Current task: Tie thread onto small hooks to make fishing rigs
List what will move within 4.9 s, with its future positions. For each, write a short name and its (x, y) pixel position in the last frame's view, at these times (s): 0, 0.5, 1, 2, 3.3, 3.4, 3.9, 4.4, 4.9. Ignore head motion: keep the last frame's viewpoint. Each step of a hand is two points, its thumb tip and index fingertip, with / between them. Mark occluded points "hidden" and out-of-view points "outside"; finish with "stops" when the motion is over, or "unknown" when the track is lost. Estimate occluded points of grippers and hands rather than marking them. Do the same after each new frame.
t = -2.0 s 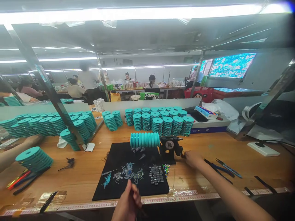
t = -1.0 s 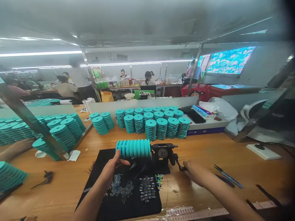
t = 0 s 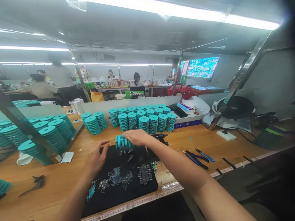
row of teal foam spools: (125, 142) (127, 142) (130, 142) (126, 143) (131, 140) (131, 140) (127, 142) (131, 141) (125, 142)
left hand: (113, 146)/(114, 144) (119, 137)/(123, 137) (121, 136)/(125, 135) (122, 132)/(127, 134) (121, 131)/(125, 133) (121, 131)/(125, 133) (121, 131)/(124, 136) (120, 131)/(125, 134) (118, 130)/(126, 134)
right hand: (124, 136)/(124, 137) (129, 133)/(131, 135) (129, 135)/(133, 135) (124, 136)/(125, 136) (135, 178)/(135, 181) (136, 181)/(137, 184) (121, 137)/(122, 136) (128, 166)/(129, 169) (122, 139)/(122, 140)

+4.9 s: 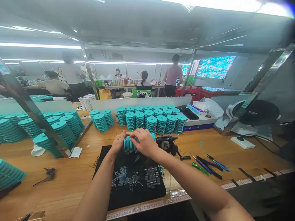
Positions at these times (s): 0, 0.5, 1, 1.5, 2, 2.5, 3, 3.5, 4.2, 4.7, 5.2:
row of teal foam spools: (134, 144) (133, 145) (133, 144) (140, 142) stops
left hand: (127, 130)/(134, 135) (126, 130)/(129, 139) (127, 131)/(133, 136) stops
right hand: (131, 140)/(131, 140) (125, 138)/(127, 138) (129, 135)/(129, 136) (142, 191)/(141, 196) (170, 173)/(167, 174) (168, 172)/(165, 174) (161, 154)/(159, 155) (132, 134)/(135, 136) (132, 136)/(134, 138) stops

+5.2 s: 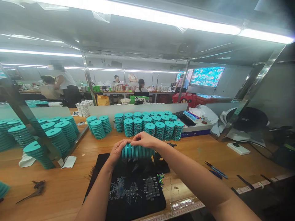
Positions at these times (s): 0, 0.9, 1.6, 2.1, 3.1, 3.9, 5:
right hand: (131, 144)/(132, 146) (132, 148)/(134, 149) (131, 149)/(131, 149) (132, 150)/(133, 150) (165, 189)/(162, 191) (132, 141)/(132, 142) (126, 142)/(129, 144)

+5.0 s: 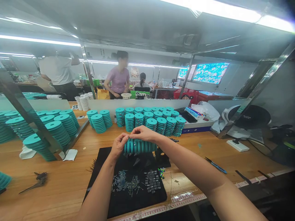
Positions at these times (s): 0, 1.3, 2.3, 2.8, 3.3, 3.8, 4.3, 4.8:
left hand: (129, 136)/(130, 139) (129, 136)/(130, 139) (128, 138)/(131, 137) (129, 140)/(130, 138) (128, 143)/(129, 141) (126, 143)/(128, 140) (126, 141)/(129, 140) (126, 140)/(129, 139)
right hand: (129, 137)/(131, 139) (130, 141)/(133, 143) (135, 133)/(133, 136) (133, 133)/(132, 137) (140, 137)/(138, 138) (168, 179)/(165, 179) (169, 176)/(166, 177) (132, 141)/(132, 142)

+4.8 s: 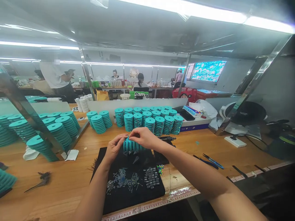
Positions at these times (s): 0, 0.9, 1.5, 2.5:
left hand: (125, 139)/(128, 138) (125, 138)/(128, 137) (129, 146)/(127, 132) (129, 146)/(128, 133)

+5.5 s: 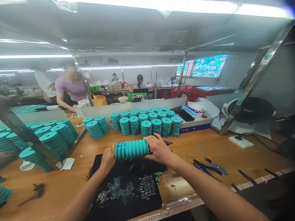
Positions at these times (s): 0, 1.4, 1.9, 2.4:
right hand: (145, 156)/(143, 140) (265, 187)/(266, 187) (255, 213)/(251, 209) unknown

